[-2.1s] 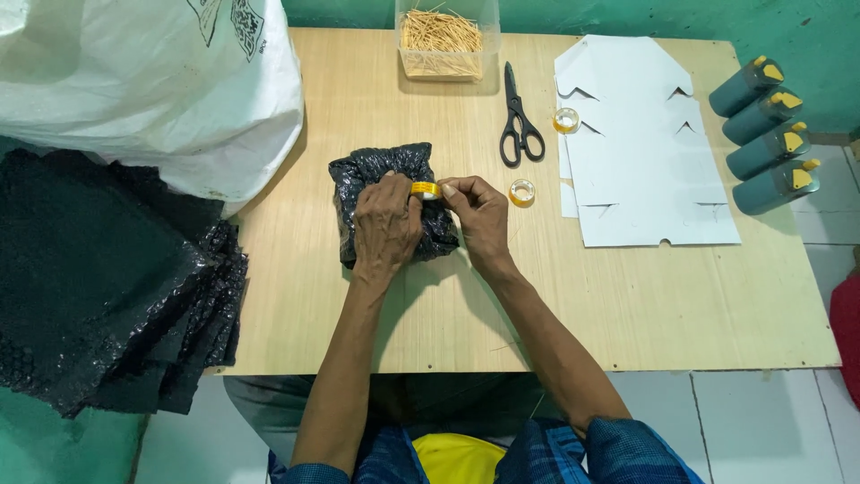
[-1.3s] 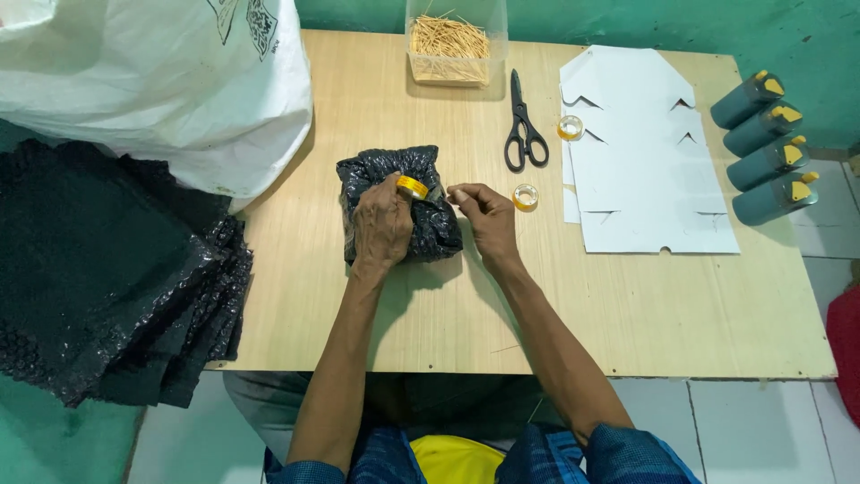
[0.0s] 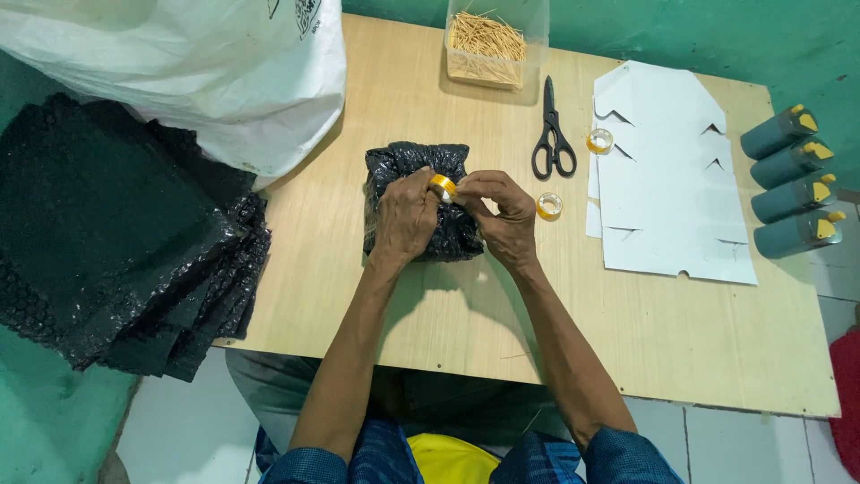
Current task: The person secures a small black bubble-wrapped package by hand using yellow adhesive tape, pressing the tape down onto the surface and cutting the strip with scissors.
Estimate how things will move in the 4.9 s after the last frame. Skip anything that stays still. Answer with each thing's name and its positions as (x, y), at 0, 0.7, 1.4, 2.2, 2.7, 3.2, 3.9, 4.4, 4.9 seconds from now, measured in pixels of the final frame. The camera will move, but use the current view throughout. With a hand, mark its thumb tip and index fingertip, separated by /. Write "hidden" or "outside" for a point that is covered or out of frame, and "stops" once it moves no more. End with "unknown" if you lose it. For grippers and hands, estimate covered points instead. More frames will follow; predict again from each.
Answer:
small yellow tape roll: (443, 187) (445, 188) (440, 189) (473, 215) (453, 199) (434, 184) (439, 184) (440, 185) (448, 168)
left hand: (439, 180)/(439, 189) (437, 189)/(440, 186) (435, 187)/(439, 178) (440, 196)/(440, 184) (433, 188)/(418, 157) (458, 194)/(427, 152) (437, 193)/(432, 170) stops
right hand: (457, 192)/(456, 181) (461, 193)/(458, 188) (457, 209)/(452, 210) (484, 191)/(478, 193) (443, 159)/(438, 155) (431, 154)/(430, 151) (463, 160)/(454, 145) (451, 190)/(438, 169) (455, 179)/(451, 157)

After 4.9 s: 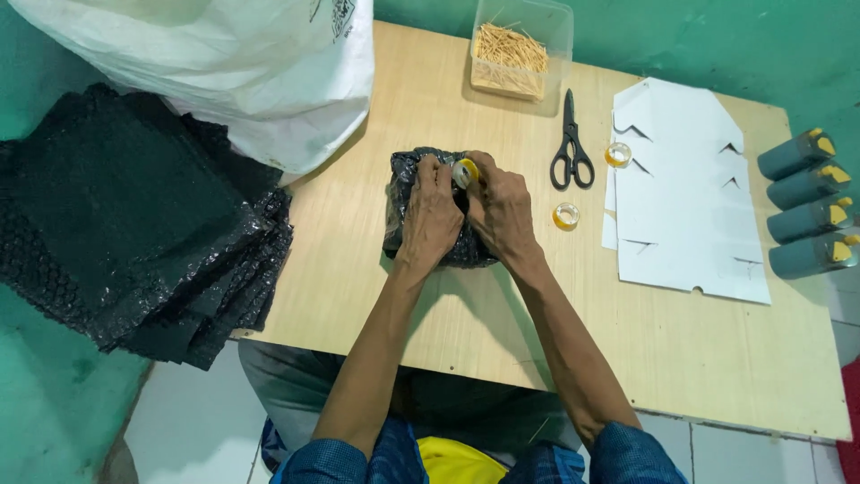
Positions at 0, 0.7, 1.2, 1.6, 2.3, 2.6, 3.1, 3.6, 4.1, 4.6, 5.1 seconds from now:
small yellow tape roll: (465, 172) (467, 216) (469, 220) (466, 226) (462, 224) (451, 232) (450, 234) hidden hidden hidden (450, 252)
left hand: (458, 195)/(451, 169) (448, 198)/(448, 180) (439, 192)/(445, 176) (433, 194)/(446, 180) (442, 189)/(445, 177) (448, 212)/(441, 180) (442, 204)/(444, 181) (443, 200)/(447, 184) (448, 199)/(449, 181) (459, 198)/(456, 175) (456, 203)/(456, 184)
right hand: (471, 183)/(468, 162) (475, 197)/(458, 197) (472, 221)/(469, 205) (471, 231)/(457, 218) (467, 219)/(457, 214) (460, 229)/(452, 220) (458, 227)/(453, 212) (439, 240)/(441, 223) (443, 245)/(440, 232) (445, 249)/(444, 240) (438, 259)/(455, 240)

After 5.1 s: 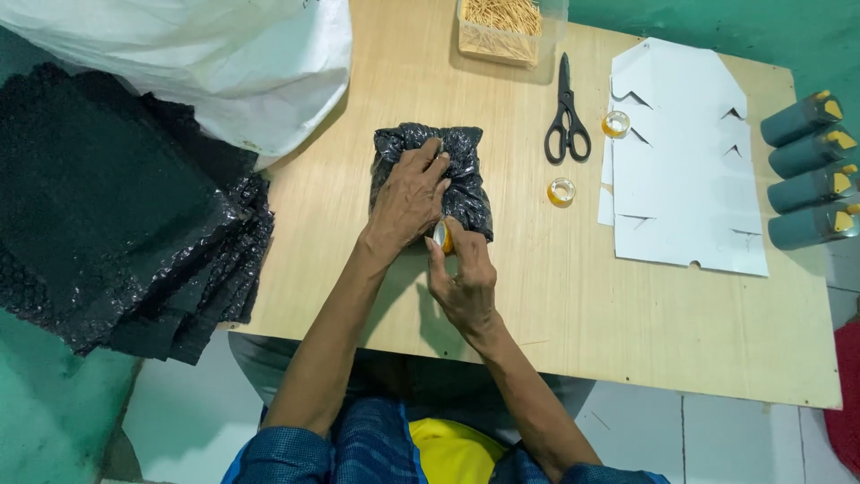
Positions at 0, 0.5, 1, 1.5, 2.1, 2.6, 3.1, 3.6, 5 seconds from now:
small yellow tape roll: (443, 237) (458, 220) (435, 167) (451, 165) (442, 170) stops
black scissors: (566, 113) (566, 113) (566, 113) (566, 113) (566, 114) (563, 122) (567, 120) (518, 211) (518, 201)
left hand: (448, 182)/(448, 161) (454, 177)/(452, 155) (451, 187)/(449, 153) (439, 188)/(436, 130) (447, 184)/(454, 141) (447, 184)/(453, 141) (453, 185)/(446, 150) stops
right hand: (431, 244)/(447, 223) (452, 218)/(466, 202) (423, 140)/(434, 142) (447, 135)/(466, 145) (563, 134)/(567, 140) (576, 165)/(589, 163) (576, 171)/(583, 171) (564, 245)/(575, 217) (569, 226)/(580, 203)

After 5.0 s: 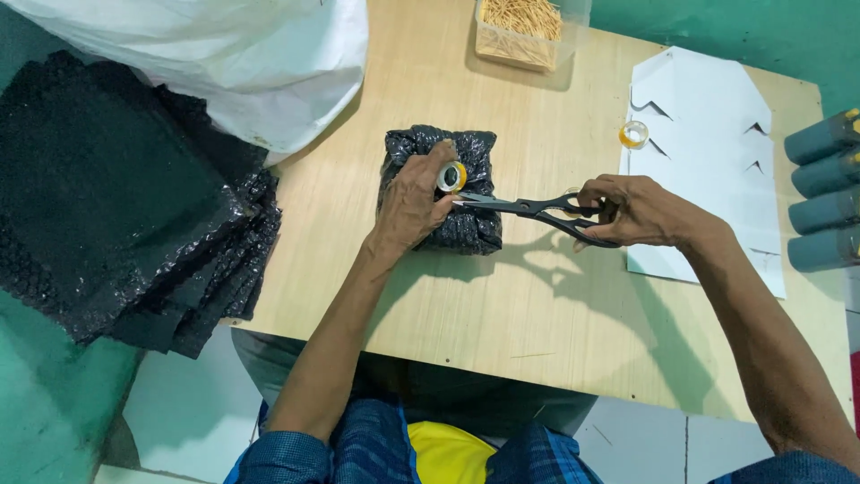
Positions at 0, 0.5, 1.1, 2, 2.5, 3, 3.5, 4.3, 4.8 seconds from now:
black scissors: (529, 208) (527, 209) (531, 208) (527, 238) (518, 225) (510, 226) (504, 231) (512, 243) (499, 243)
right hand: (581, 237)/(593, 214) (561, 234)/(565, 204) (560, 236)/(568, 207) (549, 272)/(554, 265) (543, 257)/(557, 235) (533, 261)/(550, 244) (524, 264)/(538, 252) (523, 280)/(529, 287) (504, 280)/(503, 294)

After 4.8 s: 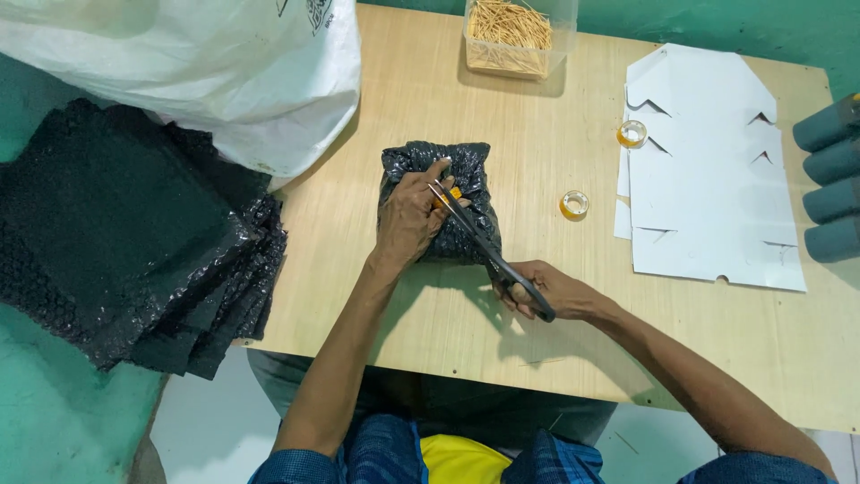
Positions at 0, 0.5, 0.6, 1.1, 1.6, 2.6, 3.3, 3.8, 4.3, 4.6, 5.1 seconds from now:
small yellow tape roll: (449, 196) (448, 198) (448, 198) (448, 205) (445, 200) (440, 205) (442, 203) (447, 197) (446, 200) (444, 203) (570, 138)
black scissors: (492, 253) (487, 250) (482, 247) (499, 178) (598, 195) (592, 208) stops
left hand: (445, 204)/(457, 177) (456, 205)/(457, 172) (447, 202)/(451, 168) (462, 208)/(455, 178) (462, 203)/(453, 181) (462, 204)/(451, 185) (443, 211)/(449, 182) (434, 212)/(448, 183) (450, 209)/(452, 182) (449, 212)/(446, 195) (458, 204)/(452, 184)
right hand: (499, 290)/(503, 303) (493, 282)/(503, 297) (487, 281)/(496, 296) (498, 228)/(505, 243) (595, 226)/(628, 239) (442, 218)/(453, 193) (453, 200)/(450, 204) (443, 222)/(441, 220) (467, 202)/(467, 181) (462, 203)/(444, 188) (573, 140)/(586, 123)

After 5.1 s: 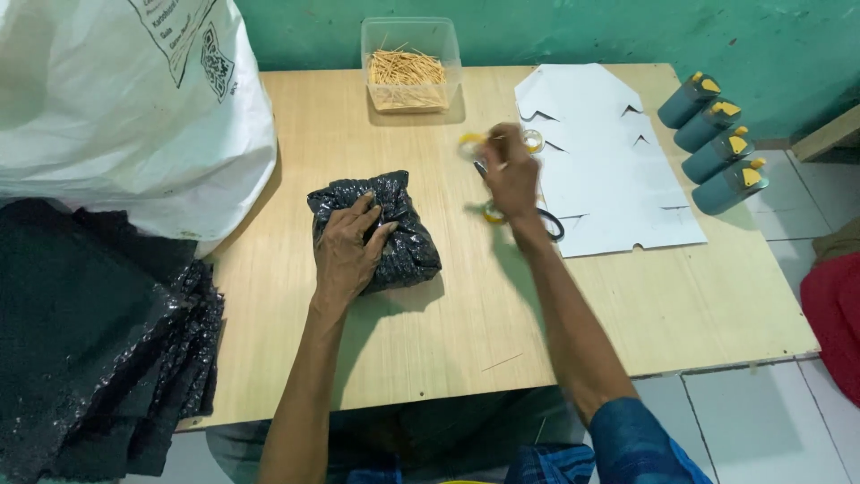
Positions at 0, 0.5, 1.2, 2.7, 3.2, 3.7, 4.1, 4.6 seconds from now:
black bubble-wrapped package: (375, 231) (375, 231) (375, 231) (370, 227) (379, 208) (366, 200) (364, 203) (354, 195)
small yellow tape roll: (472, 144) (507, 148) (498, 144) stops
left hand: (389, 224)/(380, 207) (392, 222)/(381, 209) (390, 217)/(381, 205) (387, 284)/(387, 217) (385, 198)/(382, 191) (349, 156)/(361, 164) (327, 144)/(354, 159) (313, 129)/(323, 165)
right hand: (477, 147)/(484, 130) (511, 135)/(515, 132) (392, 252)/(386, 250) (403, 274)/(385, 234) (379, 186)/(377, 174) (376, 120)/(361, 130) (351, 167)/(354, 147) (342, 144)/(358, 148)

